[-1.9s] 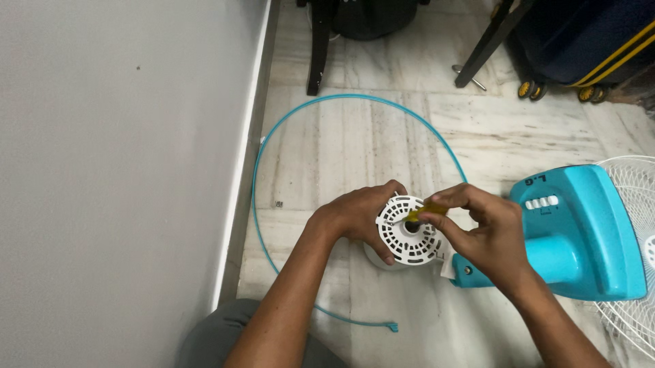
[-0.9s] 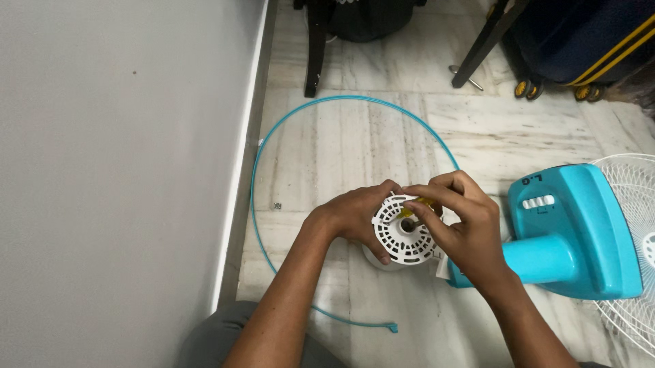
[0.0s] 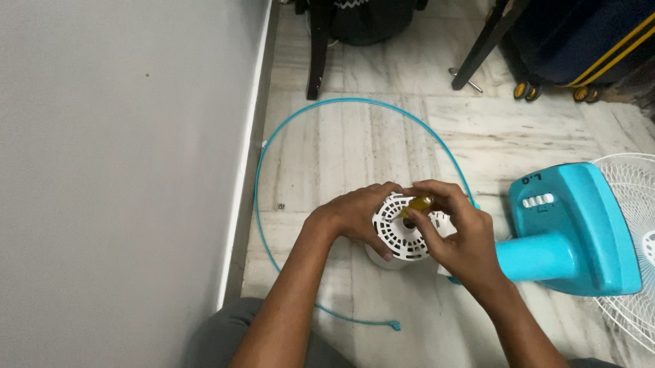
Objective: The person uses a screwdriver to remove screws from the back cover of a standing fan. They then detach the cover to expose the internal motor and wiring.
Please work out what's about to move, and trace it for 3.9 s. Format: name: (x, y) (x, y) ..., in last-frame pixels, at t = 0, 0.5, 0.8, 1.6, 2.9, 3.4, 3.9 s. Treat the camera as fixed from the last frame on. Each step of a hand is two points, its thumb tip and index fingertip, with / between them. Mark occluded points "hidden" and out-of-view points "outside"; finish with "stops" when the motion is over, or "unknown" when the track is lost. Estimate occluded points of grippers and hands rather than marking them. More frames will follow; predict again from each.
yellow-handled screwdriver: (411, 209) (422, 238) (419, 253) (417, 256) stops
left hand: (386, 263)/(401, 199) (383, 230)/(389, 221) (385, 230)/(388, 223) stops
right hand: (411, 214)/(417, 183) (431, 252)/(421, 234) (424, 274)/(418, 248) (415, 268)/(418, 253) (411, 264)/(419, 254) stops

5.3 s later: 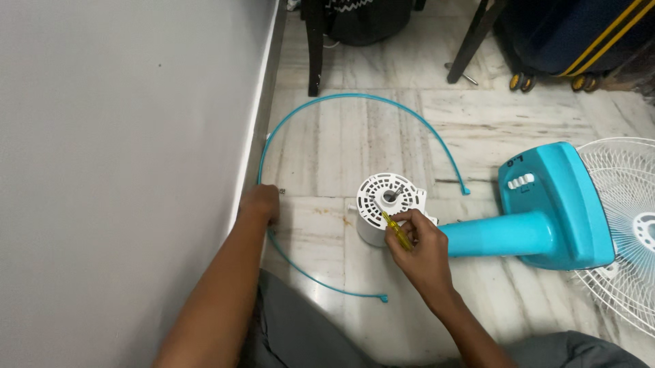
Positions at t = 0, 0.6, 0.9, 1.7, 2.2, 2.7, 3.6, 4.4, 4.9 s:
yellow-handled screwdriver: (392, 225) (392, 224) (391, 225) (391, 225) (400, 222) (430, 214) (437, 219) stops
left hand: (269, 222)/(268, 211) (269, 234)/(262, 221) (270, 221)/(263, 211) (264, 183)/(259, 181) (306, 164)/(302, 164) (405, 202)/(401, 191) (400, 201)/(401, 194) (391, 242)/(386, 175) (394, 241)/(386, 174)
right hand: (390, 231)/(395, 220) (388, 230)/(394, 222) (388, 232)/(394, 222) (389, 232)/(393, 223) (398, 229)/(403, 217) (421, 221)/(430, 206) (416, 250)/(428, 197) (407, 237)/(424, 196) (436, 238)/(436, 219)

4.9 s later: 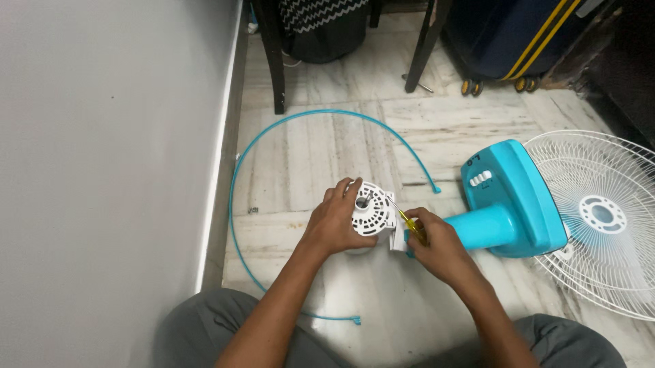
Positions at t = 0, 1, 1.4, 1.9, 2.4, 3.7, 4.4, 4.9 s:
yellow-handled screwdriver: (409, 223) (386, 231) (383, 230) (380, 232) (377, 229) (380, 232) (386, 239) (385, 238)
turquoise fan body with white motor housing: (481, 228) (470, 218) (469, 218) (471, 218) (471, 219) (477, 224) stops
round white vented motor cover: (367, 210) (370, 184) (368, 183) (366, 187) (365, 189) (367, 200) stops
left hand: (369, 244)/(356, 181) (371, 213)/(362, 165) (370, 213)/(361, 166) (370, 220)/(360, 170) (368, 227)/(361, 174) (365, 233)/(358, 169) (370, 238)/(358, 177) (370, 241)/(357, 179)
right hand: (409, 237)/(408, 218) (384, 243)/(387, 235) (380, 242)/(384, 236) (377, 242)/(381, 234) (374, 242)/(377, 226) (378, 243)/(382, 239) (384, 246)/(387, 244) (386, 250)/(388, 247)

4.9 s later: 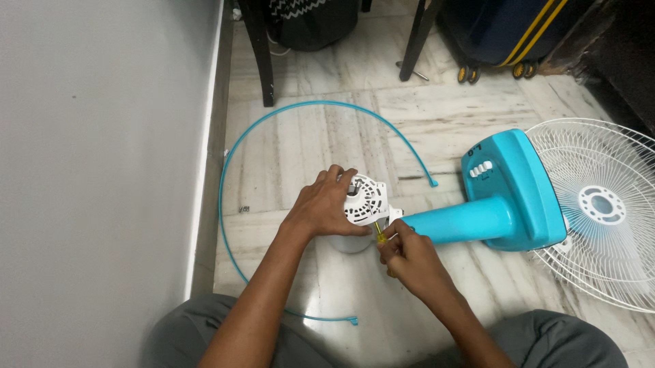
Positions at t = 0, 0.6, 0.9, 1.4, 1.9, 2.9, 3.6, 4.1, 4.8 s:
yellow-handled screwdriver: (381, 235) (372, 242) (367, 241) (370, 232) (370, 230) (371, 238) (367, 237) (363, 243) (452, 213)
turquoise fan body with white motor housing: (475, 220) (474, 219) (473, 220) (473, 218) (470, 217) (469, 218) (470, 220) (472, 218) (467, 195)
round white vented motor cover: (361, 200) (361, 196) (361, 193) (363, 192) (360, 190) (359, 191) (359, 193) (360, 189) (349, 185)
left hand: (365, 238)/(350, 173) (358, 238)/(350, 168) (352, 241)/(353, 170) (357, 234)/(354, 169) (356, 233)/(350, 162) (353, 236)/(352, 166) (351, 237)/(354, 167) (349, 234)/(354, 163) (354, 224)/(327, 162)
right hand: (382, 248)/(384, 244) (366, 248)/(374, 244) (362, 248)/(368, 244) (365, 238)/(369, 233) (367, 238)/(370, 234) (367, 240)/(371, 240) (363, 242)/(370, 236) (358, 249)/(365, 244) (448, 215)/(457, 211)

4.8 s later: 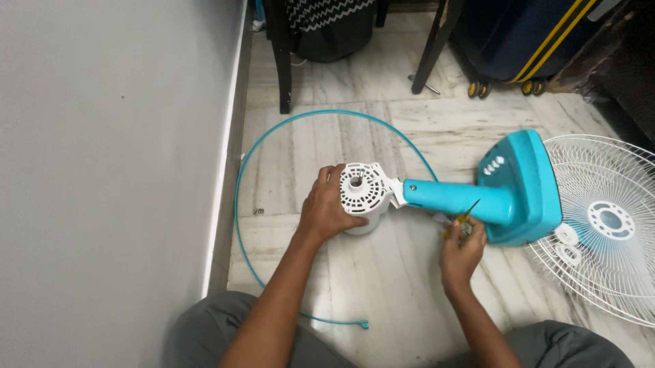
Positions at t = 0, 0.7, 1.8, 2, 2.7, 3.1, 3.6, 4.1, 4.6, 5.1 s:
yellow-handled screwdriver: (461, 220) (380, 238) (372, 234) (375, 236) (379, 237) (397, 227) (387, 231) (453, 210) (445, 190) (412, 232)
turquoise fan body with white motor housing: (475, 201) (477, 197) (472, 195) (471, 194) (477, 197) (479, 196) (476, 197) (470, 192) (461, 163) (468, 172)
round white vented motor cover: (361, 188) (368, 195) (368, 193) (368, 191) (370, 192) (370, 192) (370, 193) (370, 196) (387, 202) (386, 209)
left hand: (366, 226)/(341, 166) (365, 237)/(357, 168) (364, 230)/(357, 166) (363, 233)/(357, 167) (364, 233)/(359, 165) (371, 229)/(355, 164) (376, 227)/(355, 166) (375, 235)/(357, 173) (404, 236)/(360, 183) (387, 231)/(370, 176)
right hand: (456, 222)/(465, 218) (377, 246)/(382, 237) (368, 239)/(372, 233) (370, 237)/(373, 235) (375, 243)/(381, 236) (394, 235)/(398, 226) (384, 238)/(387, 231) (453, 209)/(454, 202) (443, 192)/(441, 186) (406, 236)/(410, 231)

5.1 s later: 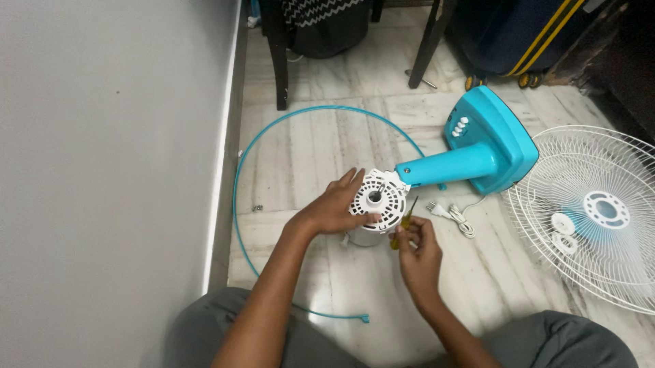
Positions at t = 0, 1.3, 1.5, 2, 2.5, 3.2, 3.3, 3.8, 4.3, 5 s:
yellow-handled screwdriver: (404, 224) (364, 240) (368, 241) (369, 242) (366, 241) (341, 241) (341, 241) (347, 231) (343, 230) (360, 237)
left hand: (379, 223)/(362, 169) (380, 185)/(380, 181) (379, 184)/(380, 179) (382, 184)/(381, 181) (384, 190)/(382, 184) (348, 183)/(350, 181) (350, 184)/(352, 182) (351, 185)/(352, 186) (351, 178)/(354, 180) (358, 178)/(363, 172)
right hand: (398, 228)/(403, 223) (359, 242)/(366, 239) (361, 243)/(367, 241) (362, 245)/(368, 244) (358, 244)/(367, 244) (332, 245)/(341, 245) (333, 245)/(342, 245) (343, 236)/(348, 231) (342, 230)/(342, 230) (352, 247)/(358, 244)

